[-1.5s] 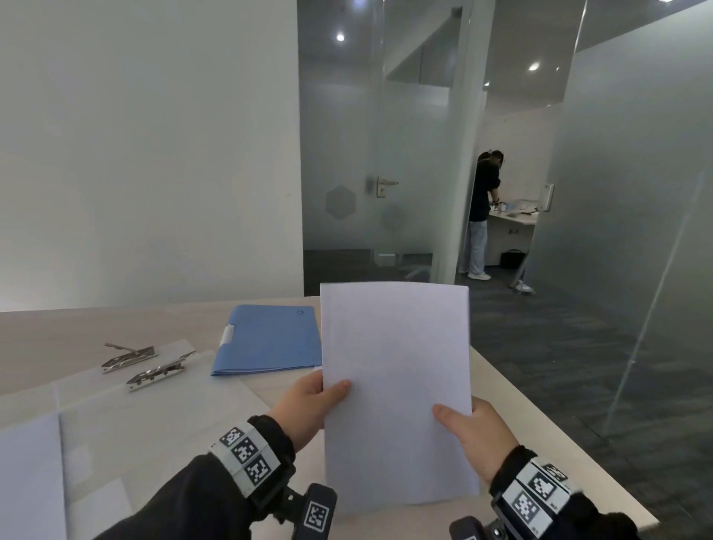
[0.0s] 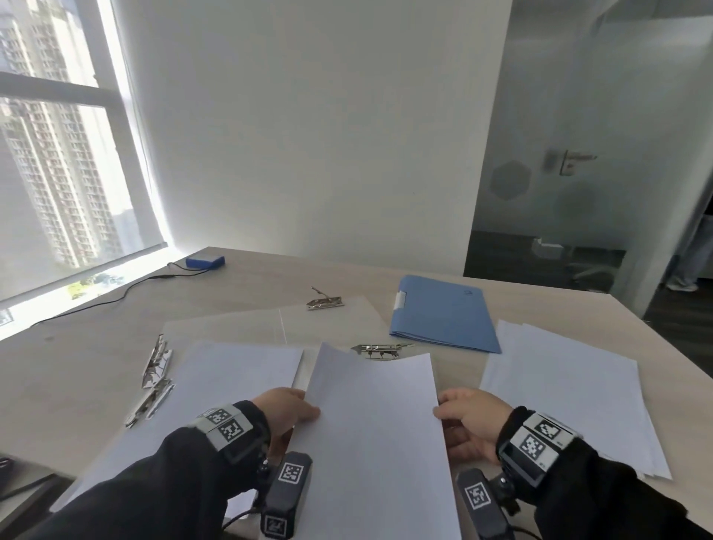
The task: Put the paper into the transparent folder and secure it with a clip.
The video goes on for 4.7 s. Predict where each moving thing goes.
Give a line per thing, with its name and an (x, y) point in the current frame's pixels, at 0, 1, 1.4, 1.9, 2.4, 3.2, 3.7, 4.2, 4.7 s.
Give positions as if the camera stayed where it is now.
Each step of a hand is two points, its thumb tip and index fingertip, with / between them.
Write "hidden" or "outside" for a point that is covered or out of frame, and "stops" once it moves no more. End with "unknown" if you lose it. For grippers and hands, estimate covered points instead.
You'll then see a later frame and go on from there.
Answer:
stack of white paper: (373, 445) (374, 433) (372, 432) (372, 430) (370, 432) (369, 439) (367, 439) (373, 439) (368, 432)
left hand: (320, 418)/(317, 412) (321, 369)/(322, 366) (319, 368)/(320, 366) (322, 361)/(321, 360) (314, 365)/(316, 368) (308, 368)/(316, 363) (310, 369)/(317, 364) stops
right hand: (437, 420)/(428, 418) (435, 372)/(428, 372) (431, 374)/(425, 368) (429, 365)/(422, 365) (414, 336)/(409, 338) (366, 358)/(364, 343) (376, 371)/(358, 338) (391, 356)/(387, 331) (451, 370)/(446, 370)

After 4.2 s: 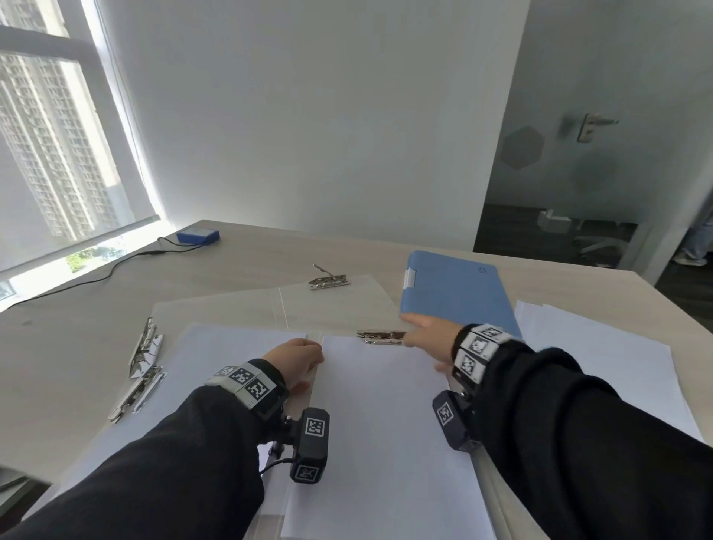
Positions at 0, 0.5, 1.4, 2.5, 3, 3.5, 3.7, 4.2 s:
stack of white paper: (384, 432) (378, 424) (452, 363) (491, 343) (484, 323) (478, 292) (468, 277) (470, 286)
transparent clip folder: (296, 412) (296, 412) (370, 376) (471, 322) (476, 323) (468, 292) (459, 278) (457, 289)
left hand: (320, 359)/(325, 356) (319, 359)/(321, 350) (340, 322)/(347, 320) (408, 362)/(424, 311) (433, 346)/(434, 349) (455, 327)/(450, 325) (448, 302)/(447, 302) (447, 306)/(438, 312)
right hand: (405, 344)/(399, 315) (474, 361)/(467, 359) (553, 403)/(520, 383) (550, 383)/(534, 358) (543, 375)/(527, 358) (602, 348)/(562, 339) (594, 347)/(556, 342) (598, 352)/(570, 345)

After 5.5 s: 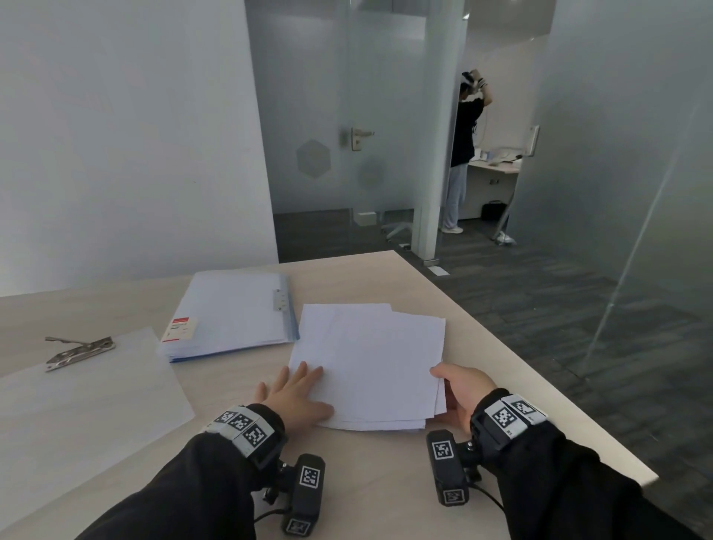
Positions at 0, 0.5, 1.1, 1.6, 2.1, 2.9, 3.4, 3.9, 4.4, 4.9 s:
stack of white paper: (373, 362) (371, 364) (375, 363) (391, 352) (429, 343) (363, 305) (371, 342) (269, 354) (165, 356) outside
left hand: (328, 408)/(322, 365) (330, 404)/(318, 363) (325, 402)/(322, 367) (326, 402)/(320, 369) (328, 421)/(322, 381) (290, 327)/(294, 319) (307, 385)/(313, 372) (199, 391)/(214, 384) outside outside
right hand: (431, 374)/(424, 381) (410, 372)/(415, 386) (426, 371)/(425, 387) (437, 386)/(432, 384) (461, 384)/(454, 377) (409, 364)/(399, 349) (405, 385)/(397, 377) (316, 387)/(305, 380) (193, 392)/(181, 392) (38, 450)/(28, 448)

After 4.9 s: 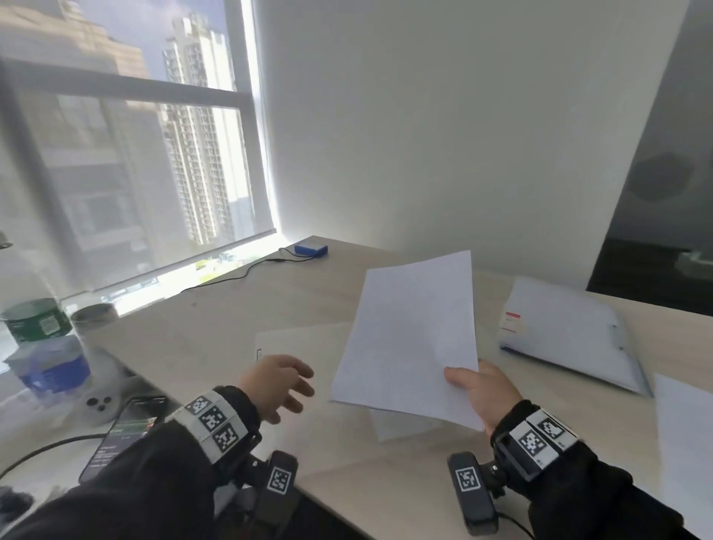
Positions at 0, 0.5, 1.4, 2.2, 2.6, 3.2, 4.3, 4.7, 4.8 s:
stack of white paper: (412, 340) (325, 379) (319, 381) (319, 383) (319, 387) (315, 389) (441, 401) stops
left hand: (289, 382)/(312, 378) (238, 393)/(250, 374) (253, 362)/(252, 352) (254, 364)/(258, 369) (260, 390)/(255, 373) (269, 397)/(254, 380) (656, 463)/(659, 461) outside/(688, 450) outside/(684, 448)
right hand: (445, 370)/(438, 365) (375, 396)/(371, 393) (399, 401)/(382, 383) (397, 400)/(384, 380) (396, 401)/(382, 381) (397, 401)/(384, 378) outside outside outside

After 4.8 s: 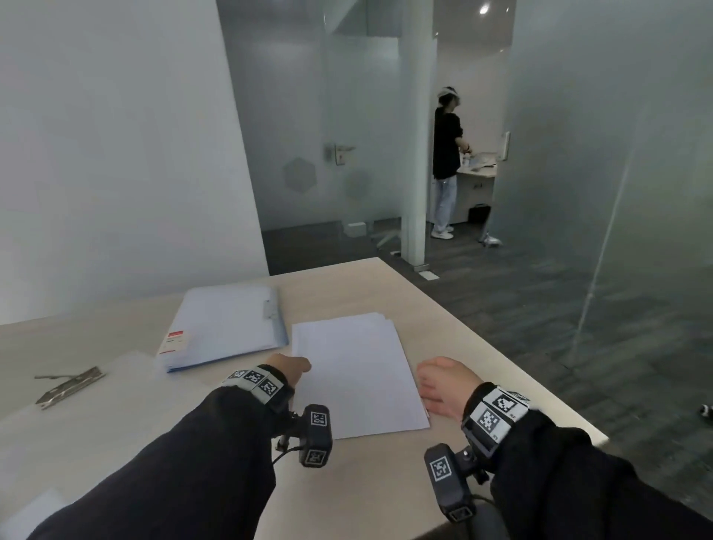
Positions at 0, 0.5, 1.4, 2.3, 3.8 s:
stack of white paper: (354, 373) (358, 373) (360, 321) (339, 347) (228, 372)
transparent clip folder: (72, 440) (72, 440) (72, 440) (72, 440) outside
left hand: (311, 368)/(299, 370) (311, 355)/(300, 351) (299, 348)/(301, 328) (207, 384)/(211, 388) (77, 396)/(80, 393)
right hand: (419, 376)/(415, 374) (423, 373)/(418, 373) (413, 332)/(402, 324) (384, 349)/(371, 340) (264, 372)/(257, 367)

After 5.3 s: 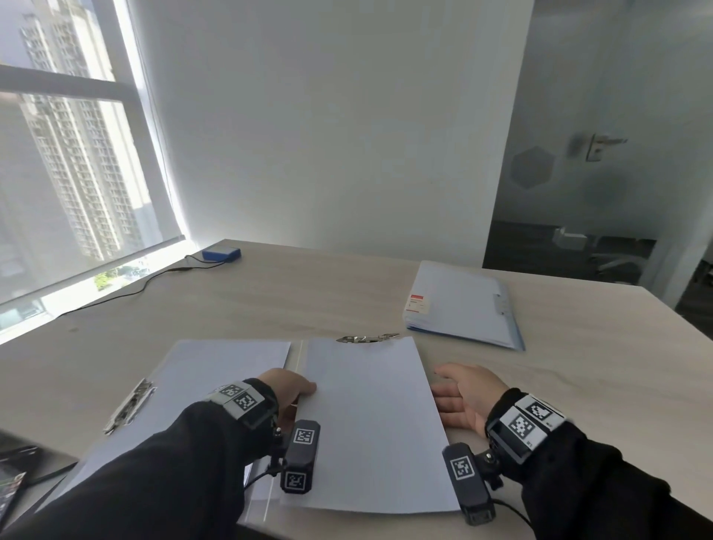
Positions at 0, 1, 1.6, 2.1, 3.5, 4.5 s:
stack of white paper: (189, 395) (189, 395) (189, 395) (189, 395) (189, 395) (364, 295)
stack of white paper: (371, 420) (363, 421) (357, 428) (357, 428) (363, 422) (526, 331)
transparent clip folder: (281, 412) (281, 412) (281, 412) (281, 412) (276, 427) (453, 328)
left hand: (315, 388)/(309, 398) (294, 365)/(301, 364) (290, 362)/(298, 360) (291, 363)/(300, 360) (293, 371)/(297, 373) (370, 355)/(369, 363)
right hand: (438, 373)/(432, 375) (417, 350)/(413, 356) (386, 320)/(386, 320) (351, 347)/(344, 340) (430, 426)/(414, 436) (602, 410)/(586, 377)

